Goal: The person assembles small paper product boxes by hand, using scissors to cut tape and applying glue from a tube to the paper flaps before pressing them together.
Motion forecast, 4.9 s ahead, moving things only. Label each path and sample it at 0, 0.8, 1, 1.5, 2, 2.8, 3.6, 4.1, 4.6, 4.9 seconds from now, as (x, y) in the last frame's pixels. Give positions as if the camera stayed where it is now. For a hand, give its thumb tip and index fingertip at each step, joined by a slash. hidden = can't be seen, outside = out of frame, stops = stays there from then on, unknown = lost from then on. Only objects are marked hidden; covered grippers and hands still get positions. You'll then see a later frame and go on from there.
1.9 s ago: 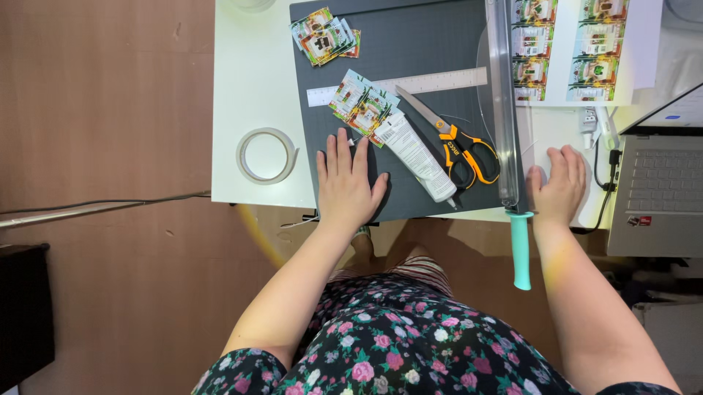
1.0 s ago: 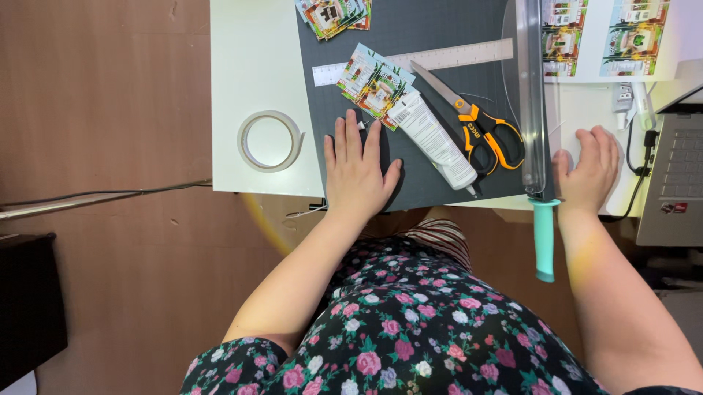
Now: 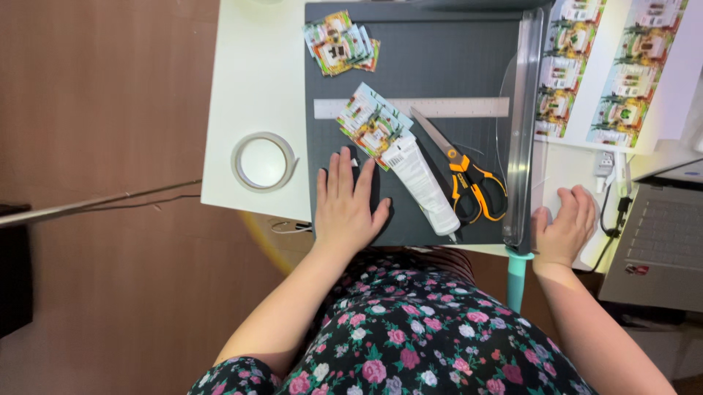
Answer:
white glue tube: (422, 185) (422, 185) (422, 185) (422, 185) (422, 185) (565, 225) (522, 281) outside stops
orange and black scissors: (461, 168) (461, 168) (461, 168) (461, 168) (461, 168) (461, 168) (461, 168) (461, 168) (453, 165) (533, 166)
printed paper box cutout: (382, 127) (382, 127) (382, 127) (382, 127) (382, 127) (390, 143) (385, 196) (387, 221) (381, 218) (384, 207)
printed paper box cutout: (362, 116) (362, 116) (362, 116) (362, 116) (362, 116) (406, 161) (404, 214) (405, 243) (402, 245) (389, 233)
left hand: (385, 201)/(369, 159) (385, 205)/(363, 172) (386, 202)/(355, 168) (383, 210)/(353, 177) (385, 211)/(370, 184) (398, 184)/(396, 177) (410, 255)/(402, 237) (398, 260)/(394, 259) (391, 251)/(393, 251) (371, 233)/(383, 228)
right hand: (546, 211)/(560, 193) (548, 228)/(549, 215) (540, 252)/(540, 229) (521, 250)/(536, 227) (501, 251)/(510, 230) (556, 217)/(588, 179) (548, 204)/(574, 181) (461, 241)/(466, 214) (463, 202)/(462, 173) (537, 210)/(546, 185)

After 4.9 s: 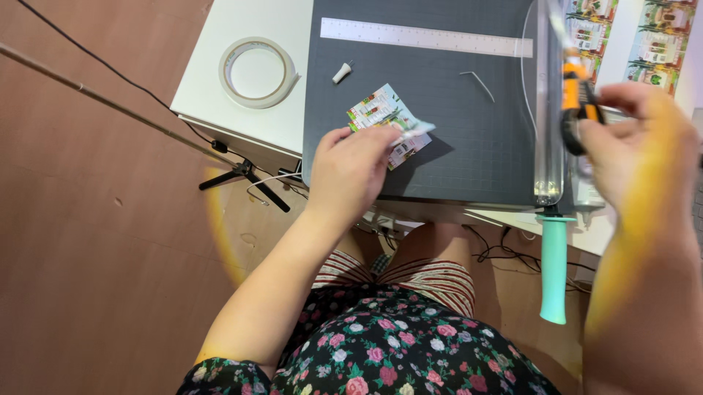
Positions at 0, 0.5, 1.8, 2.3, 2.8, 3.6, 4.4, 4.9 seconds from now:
white glue tube: (588, 181) (588, 181) (588, 181) (588, 181) (586, 152) (397, 62) (420, 67) (420, 67)
orange and black scissors: (574, 77) (622, 133) stops
printed paper box cutout: (398, 121) (401, 138) (474, 156) (477, 211) (416, 185) (387, 179) (467, 145) (460, 152)
printed paper box cutout: (402, 147) hidden (391, 127) (370, 106) stops
left hand: (380, 147)/(396, 136) (377, 156)/(361, 114) (433, 210)/(432, 158) (450, 212)/(458, 158) (392, 192)/(389, 151) (370, 192)/(367, 156) (459, 178)/(466, 155) (433, 138)/(429, 99)
right hand: (580, 132)/(591, 98) (635, 164)/(647, 144) (503, 177)/(521, 138) (502, 187)/(507, 153) (578, 187)/(609, 160) (441, 101)/(451, 61) (474, 166)/(472, 164) (474, 159)/(487, 137)

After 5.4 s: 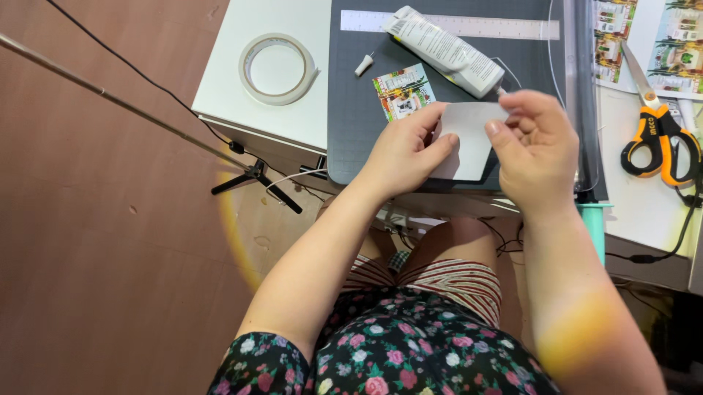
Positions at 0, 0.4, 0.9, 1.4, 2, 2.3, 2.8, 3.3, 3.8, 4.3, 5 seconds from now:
left hand: (449, 138)/(462, 118) (455, 136)/(467, 111) (467, 147)/(470, 121) (468, 144)/(468, 131) (468, 146)/(467, 136) (467, 146)/(466, 138) (465, 147)/(467, 139) (465, 146)/(468, 140) (466, 142)/(468, 143) (466, 147)/(464, 137) (464, 144)/(465, 145)
right hand: (490, 123)/(505, 104) (487, 140)/(489, 149) (476, 153)/(499, 124) (483, 150)/(498, 130) (483, 145)/(494, 138) (485, 144)/(494, 139) (484, 148)/(492, 137) (473, 144)/(480, 140) (473, 141)/(476, 140) (489, 138)/(491, 137) (476, 141)/(480, 140)

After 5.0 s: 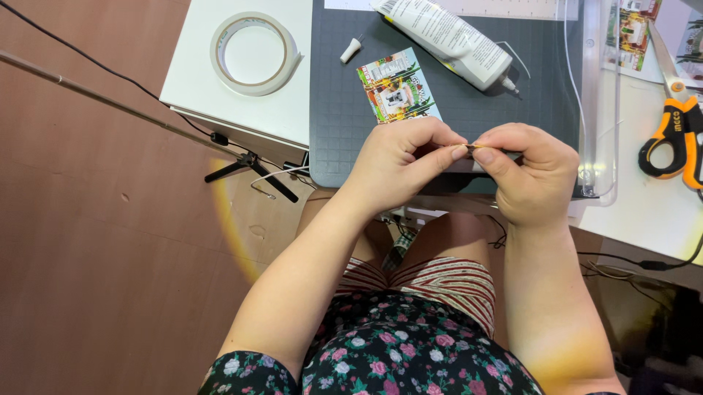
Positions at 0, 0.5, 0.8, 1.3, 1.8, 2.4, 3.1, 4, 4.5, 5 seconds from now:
printed paper box cutout: (470, 154) (471, 168) (469, 161) (464, 159) (465, 159) (468, 158) (462, 155) (455, 159) (456, 153) (465, 171)
paper cutter arm with teal handle: hidden hidden outside (613, 181) (598, 178) stops
left hand: (462, 151)/(464, 151) (457, 145)/(460, 147) (453, 138)/(454, 141) (447, 137)/(443, 144) (449, 135)/(446, 141) (457, 140)/(457, 144) (456, 137)/(448, 66) (443, 123)/(417, 65) (442, 122)/(424, 71) (458, 142)/(439, 65)

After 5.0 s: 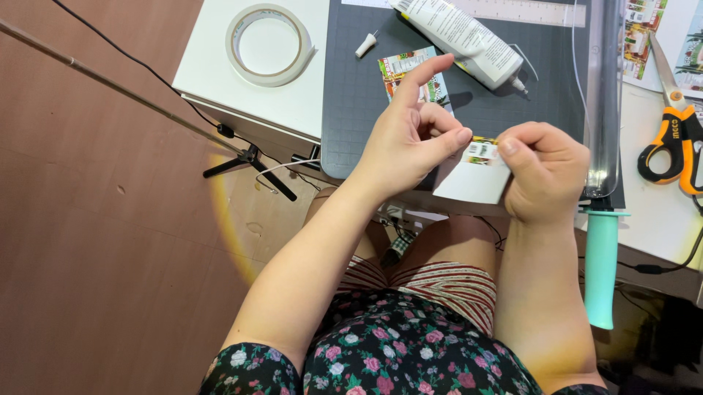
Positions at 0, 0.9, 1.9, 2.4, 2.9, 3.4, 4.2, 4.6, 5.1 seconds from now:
printed paper box cutout: (475, 168) (472, 124) (461, 132) (478, 140) (479, 142) stops
left hand: (470, 139)/(454, 63) (447, 123)/(453, 84) (465, 137)/(463, 97) (475, 147)/(466, 129) (475, 148)/(477, 136) (476, 148)/(477, 139) (476, 150)/(477, 137) (476, 149)/(477, 142) (477, 149)/(477, 133)
right hand: (500, 139)/(498, 145) (492, 136)/(506, 117) (470, 159)/(486, 137) (494, 148)/(515, 126) (495, 145)/(508, 132) (496, 141)/(507, 136) (488, 142)/(495, 140) stops

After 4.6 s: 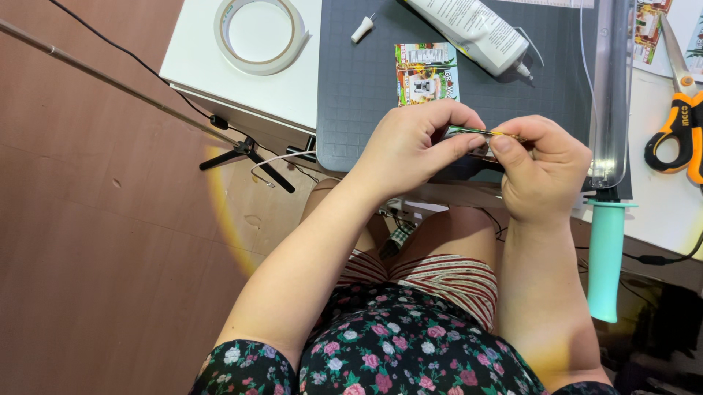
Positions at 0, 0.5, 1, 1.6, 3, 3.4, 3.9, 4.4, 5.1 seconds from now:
printed paper box cutout: (483, 136) (486, 134) (486, 141) (482, 148) (491, 149) (486, 155) (481, 148) (468, 140) (463, 136)
left hand: (479, 140)/(480, 133) (479, 140)/(480, 122) (471, 133)/(475, 129) (474, 128)/(471, 138) (467, 119)/(444, 50) (469, 138)/(469, 56) (462, 124)/(444, 56) (458, 113)/(461, 80) (453, 157)/(451, 137)
right hand: (495, 132)/(499, 133) (494, 129)/(500, 127) (499, 130)/(503, 126) (489, 129)/(491, 131) (534, 123)/(572, 109) (477, 139)/(522, 88) (515, 127)/(552, 108) (502, 135)/(494, 129) (480, 151)/(467, 135)

